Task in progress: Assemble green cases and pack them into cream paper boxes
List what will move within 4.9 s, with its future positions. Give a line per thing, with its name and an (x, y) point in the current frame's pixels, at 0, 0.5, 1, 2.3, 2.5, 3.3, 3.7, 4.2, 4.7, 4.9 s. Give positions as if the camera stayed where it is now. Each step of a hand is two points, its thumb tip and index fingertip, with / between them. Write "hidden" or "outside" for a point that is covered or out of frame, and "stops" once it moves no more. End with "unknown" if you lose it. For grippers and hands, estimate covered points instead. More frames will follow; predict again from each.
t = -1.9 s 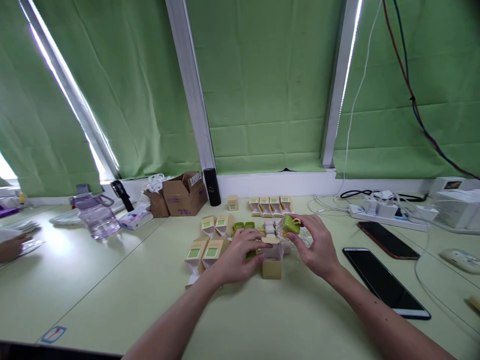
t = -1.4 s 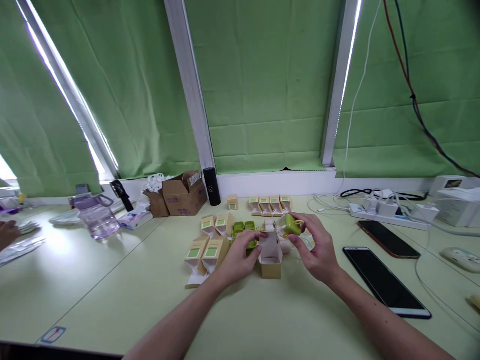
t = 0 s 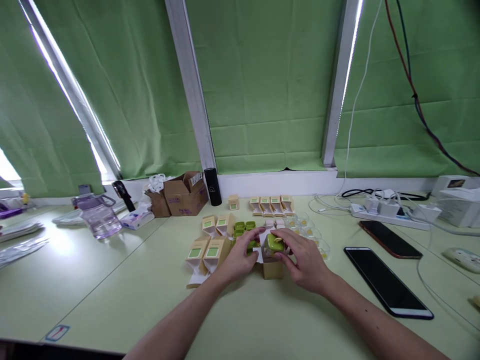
assembled green case with clear lid: (275, 243) (272, 252) (268, 255) (273, 259) (273, 259) (273, 259) (273, 259) hidden hidden hidden
left hand: (254, 256)/(265, 230) (254, 257)/(265, 231) (255, 256)/(265, 231) (256, 256)/(266, 231) (255, 254)/(267, 231) (268, 252)/(267, 234) stops
right hand: (280, 253)/(271, 233) (279, 261)/(274, 251) (276, 257)/(272, 257) (282, 240)/(276, 243) (286, 236)/(282, 236) (280, 244)/(281, 235) (278, 245)/(280, 235) (275, 246)/(278, 237) stops

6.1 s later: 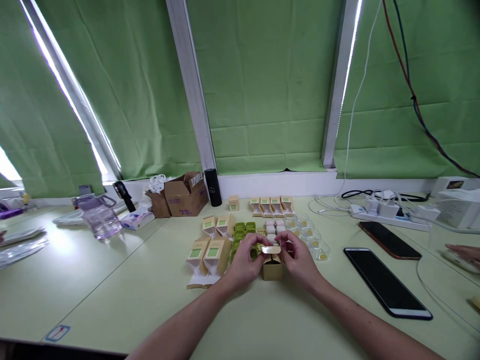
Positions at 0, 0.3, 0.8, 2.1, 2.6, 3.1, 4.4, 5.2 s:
cream paper box: (272, 266) (272, 265) (272, 266) (272, 265) (272, 265) (274, 264) (272, 264) (270, 245)
left hand: (266, 253)/(268, 248) (265, 255)/(267, 249) (262, 257)/(264, 255) (261, 265)/(263, 269) (264, 265)/(264, 269) (260, 250)/(259, 260) (259, 247)/(258, 254) (269, 255)/(276, 231)
right hand: (276, 247)/(276, 243) (280, 249)/(279, 250) (281, 258)/(281, 259) (282, 266)/(284, 272) (282, 269)/(284, 274) (287, 261)/(277, 250) (290, 246)/(282, 239) (291, 241)/(283, 236)

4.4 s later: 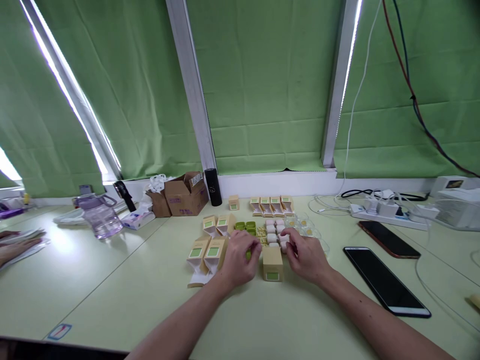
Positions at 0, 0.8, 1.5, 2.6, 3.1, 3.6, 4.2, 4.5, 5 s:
cream paper box: (272, 263) (270, 244) (237, 202) stops
left hand: (259, 246)/(258, 253) (269, 254)/(276, 230) (237, 205)/(240, 194) (233, 206)/(230, 201) (233, 204)/(231, 200) (245, 212)/(250, 206) (250, 260)/(250, 258) (247, 261)/(246, 264) (246, 263)/(247, 268)
right hand: (290, 245)/(282, 238) (291, 240)/(283, 235) (279, 254)/(272, 254) (275, 263)/(270, 265) (275, 263)/(270, 266) (276, 265)/(266, 264) (288, 257)/(272, 245) (281, 253)/(269, 246) (278, 256)/(268, 252)

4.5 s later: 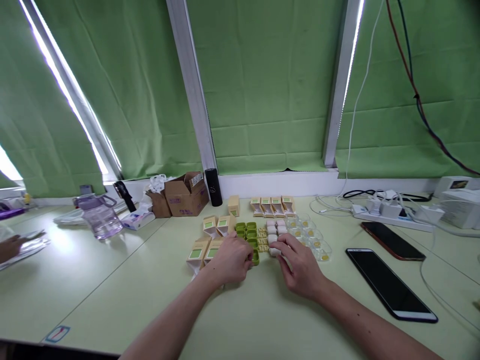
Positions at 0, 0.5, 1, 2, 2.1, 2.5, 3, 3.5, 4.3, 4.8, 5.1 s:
green case shell: (255, 258) (256, 260) (268, 254) (281, 235) (281, 233) (275, 236) (277, 236) (277, 238) (259, 231) stops
left hand: (248, 263)/(247, 266) (246, 266)/(248, 270) (261, 261)/(260, 267) (270, 239)/(282, 226) (271, 239)/(280, 225) (271, 239)/(271, 230) (268, 238)/(273, 235) (267, 245)/(269, 239) (262, 241)/(259, 222) stops
right hand: (282, 256)/(271, 248) (279, 259)/(269, 254) (276, 263)/(267, 247) (288, 243)/(289, 224) (288, 241)/(289, 224) (279, 247)/(278, 226) (280, 243)/(279, 228) (281, 243)/(277, 230) (273, 259)/(264, 254) (272, 260)/(268, 259) (271, 260)/(266, 259)

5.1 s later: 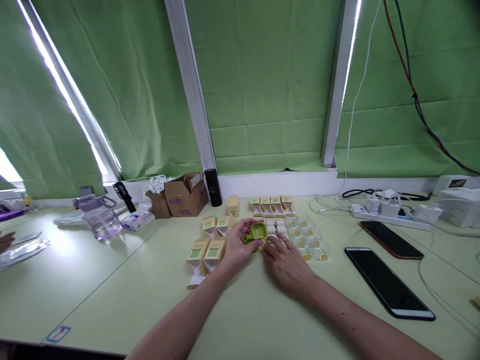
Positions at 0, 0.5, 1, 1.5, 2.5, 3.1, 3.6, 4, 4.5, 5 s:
green case shell: (259, 231) (258, 230) (259, 233) (264, 237) (267, 240) (268, 244) (270, 245) (270, 246) (271, 248) (270, 242)
small cream plastic clip: hidden hidden (272, 241) (283, 237) (279, 239) (276, 241) (275, 243) hidden hidden hidden
left hand: (263, 242)/(257, 224) (263, 241)/(256, 224) (264, 243)/(259, 225) (267, 248)/(264, 230) (269, 251)/(268, 232) (275, 255)/(272, 235) (278, 259)/(275, 237) (279, 259)/(275, 238) (280, 260)/(277, 238) (275, 253)/(272, 233)
right hand: (270, 260)/(264, 259) (270, 261)/(265, 268) (280, 244)/(273, 245) (287, 230)/(284, 240) (277, 242)/(278, 239) (281, 244)/(274, 242) (280, 245)/(275, 246) (280, 245)/(276, 248) (279, 246)/(274, 250) (282, 251)/(275, 232)

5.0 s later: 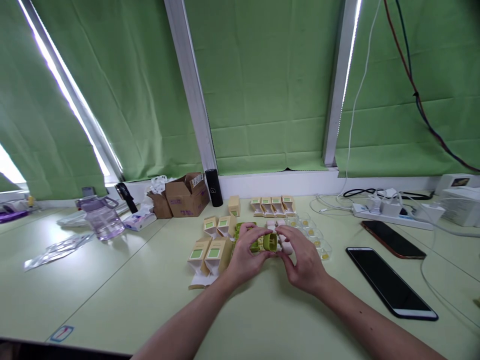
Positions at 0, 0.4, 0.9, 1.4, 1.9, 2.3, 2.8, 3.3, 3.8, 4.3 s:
green case shell: (271, 242) (275, 240) (276, 241) (275, 242) (275, 241) (275, 241) (276, 241) (277, 239) (279, 236) (274, 240)
left hand: (276, 252)/(273, 233) (275, 249)/(270, 231) (273, 243)/(270, 244) (274, 242)/(270, 245) (274, 241)/(269, 244) (274, 241)/(269, 244) (274, 240)/(269, 244) (273, 239)/(268, 243) (262, 237)/(260, 230) (271, 249)/(273, 230)

